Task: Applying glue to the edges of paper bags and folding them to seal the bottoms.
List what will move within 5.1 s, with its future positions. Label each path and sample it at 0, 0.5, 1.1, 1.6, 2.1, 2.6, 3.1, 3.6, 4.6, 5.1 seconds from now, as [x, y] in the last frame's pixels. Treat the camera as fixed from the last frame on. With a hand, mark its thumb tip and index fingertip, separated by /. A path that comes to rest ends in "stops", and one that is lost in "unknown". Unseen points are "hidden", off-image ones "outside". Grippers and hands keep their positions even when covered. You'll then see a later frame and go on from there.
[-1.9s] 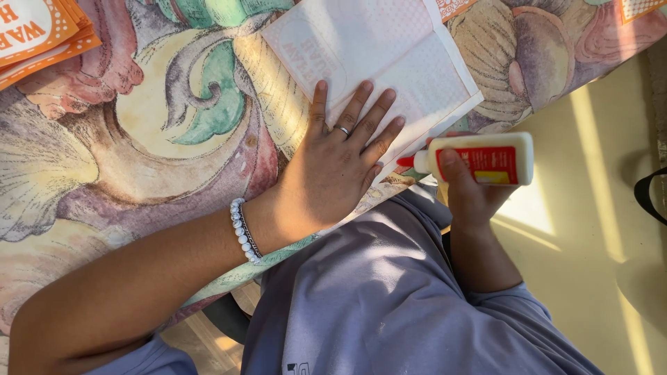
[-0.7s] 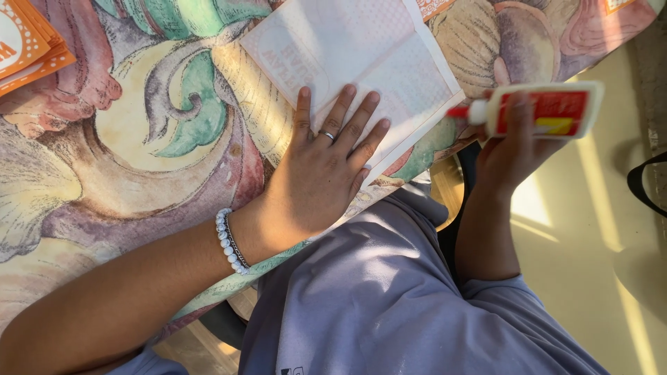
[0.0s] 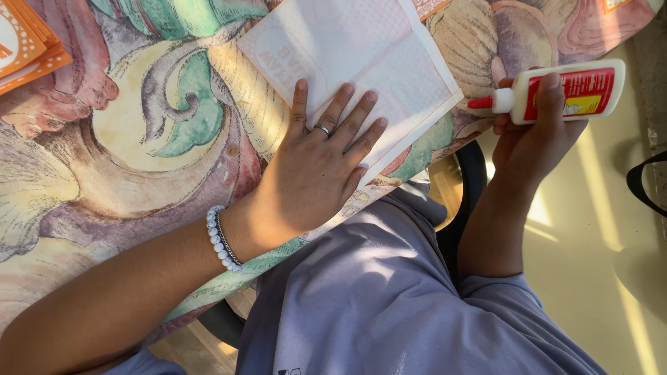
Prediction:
white glue bottle with red nozzle: [558, 94] [522, 41] [535, 33] stops
orange and white Waffle Haus paper bag: [352, 71] [357, 66] [375, 92] [404, 131] [339, 196] [389, 136] [388, 141] [390, 157] [373, 129] [405, 120]
left hand: [370, 169]/[387, 120] [322, 156]/[370, 141] [348, 169]/[373, 147] [179, 56]/[223, 105] [361, 126]/[373, 139] [349, 110]/[332, 101] [356, 125]/[355, 99] [350, 127]/[349, 109] [292, 71]/[295, 44] [333, 82]/[329, 93]
right hand: [552, 74]/[553, 74] outside [419, 64]/outside [441, 86]/[455, 65] [376, 131]/[368, 121] [545, 138]/outside [417, 127]/[546, 18] [441, 125]/[574, 24] [399, 143]/[463, 14] [452, 128]/[514, 41]

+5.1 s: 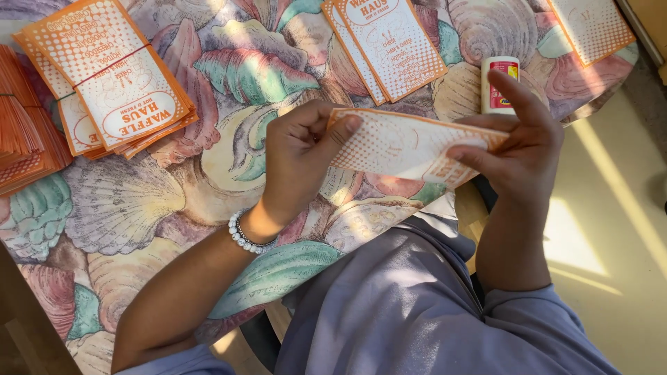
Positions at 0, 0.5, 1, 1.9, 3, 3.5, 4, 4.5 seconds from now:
orange and white Waffle Haus paper bag: [409, 146] [406, 135] [408, 136] [402, 149] [401, 147] [400, 147] [531, 78] [570, 16]
left hand: [356, 120]/[354, 128] [341, 110]/[340, 107] [340, 110]/[337, 108] [364, 212]/[366, 157] [352, 202]/[353, 152] [364, 200]/[362, 161] [376, 234]/[384, 202] [373, 221]/[379, 191]
right hand: [448, 153]/[483, 91] [468, 118]/[518, 72] [472, 110]/[523, 66] [425, 104]/[420, 84] [377, 155]/[358, 140] [452, 158]/[474, 128] [531, 127]/[599, 82] [561, 22]/[585, 19]

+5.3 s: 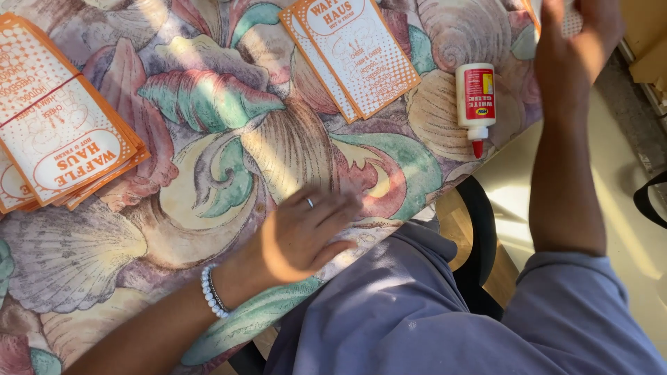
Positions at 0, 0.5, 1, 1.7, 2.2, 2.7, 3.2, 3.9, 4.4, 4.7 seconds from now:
white glue bottle with red nozzle: [476, 101] [476, 101] [476, 101] [476, 101] [473, 101] [450, 141] [423, 141] [416, 155] [396, 171] [428, 146]
orange and white Waffle Haus paper bag: [547, 27] [550, 43] stops
orange and white Waffle Haus paper bag: [359, 56] [364, 51] [323, 88] [367, 73] [355, 92] [359, 102] [355, 103] [350, 106] stops
left hand: [356, 238]/[360, 202] [363, 143]/[356, 93] [319, 79]/[323, 88] [328, 100]/[324, 114] [363, 132]/[367, 93] [362, 154]/[368, 108] [351, 168]/[379, 128] [335, 179]/[374, 135] stops

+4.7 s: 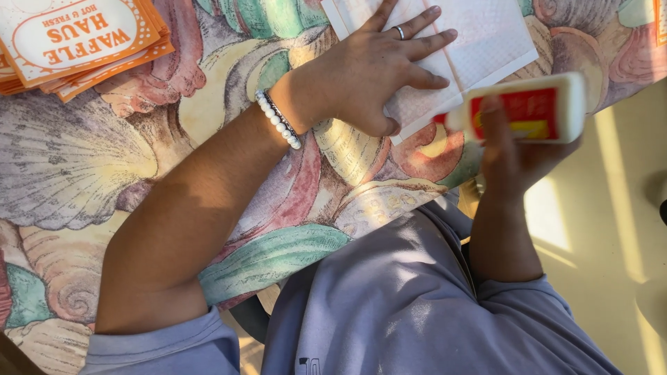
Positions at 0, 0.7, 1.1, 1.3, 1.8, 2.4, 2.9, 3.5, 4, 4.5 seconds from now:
white glue bottle with red nozzle: [518, 111] [486, 126] [515, 109] [552, 89] [560, 89] [659, 118] [512, 162] [486, 165] [489, 162] [534, 148]
orange and white Waffle Haus paper bag: [440, 44] [439, 43] [439, 43] [439, 45] [441, 47] [433, 64] [441, 69] [437, 76] stops
left hand: [387, 131]/[446, 87] [386, 132]/[447, 87] [386, 129]/[448, 84] [385, 129]/[447, 85] [397, 139]/[451, 83] [432, 131]/[455, 74] [414, 145]/[432, 108] [403, 158]/[426, 111] stops
right hand: [487, 100]/[545, 111] [459, 108]/[483, 124] [495, 96]/[543, 100] [522, 81]/[577, 96] [537, 78]/[583, 93] [648, 107]/[636, 110] [460, 151]/[481, 143] [451, 151]/[477, 149] [459, 147]/[480, 148] [500, 134]/[560, 138]

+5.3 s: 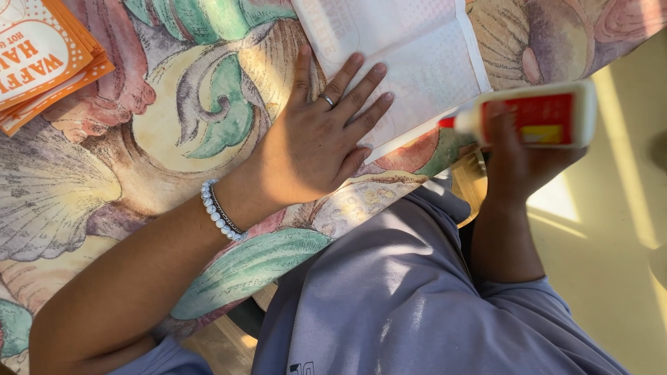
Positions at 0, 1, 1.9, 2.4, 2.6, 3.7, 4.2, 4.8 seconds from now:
white glue bottle with red nozzle: [527, 117] [583, 86] [608, 9] stops
orange and white Waffle Haus paper bag: [396, 57] [391, 53] [406, 85] [405, 92] [405, 98] [384, 103] [429, 51] [414, 56]
left hand: [373, 152]/[393, 96] [373, 151]/[392, 98] [378, 174]/[400, 143] [375, 179]/[397, 144] [376, 173]/[388, 133] [362, 45]/[375, 52] [391, 52]/[325, 66] [364, 24]/outside
right hand: [495, 101]/[522, 117] [553, 74]/[600, 92] [439, 51]/outside [438, 80]/[462, 24] [428, 64]/[456, 42] [422, 14]/[393, 4] [488, 73]/outside [462, 4]/outside

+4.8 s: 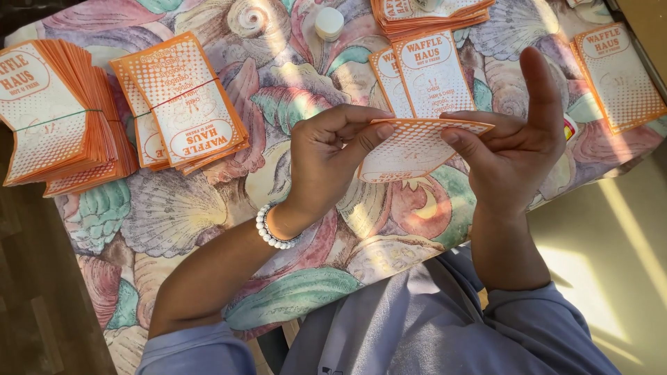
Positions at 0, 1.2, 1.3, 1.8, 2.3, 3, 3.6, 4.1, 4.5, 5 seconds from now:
orange and white Waffle Haus paper bag: [417, 148] [394, 97] [397, 93] [399, 95] [353, 163] [352, 165] [364, 196] [420, 181] [580, 54] [624, 71]
left hand: [389, 131]/[387, 117] [343, 85]/[340, 83] [341, 81]/[339, 76] [325, 67]/[331, 70] [298, 172]/[289, 142] [319, 211]/[315, 174] [369, 278]/[369, 236] [337, 166]/[337, 153] [400, 122]/[411, 89] [399, 128]/[414, 103]
right hand: [447, 125]/[532, 62] [430, 110]/[459, 19] [443, 91]/[483, 13] [459, 67]/[509, 4] [374, 120]/[367, 93] [387, 118]/[378, 108] [376, 279]/[377, 215] [487, 194]/[475, 188] [642, 76]/[643, 76] [646, 133]/[641, 91]

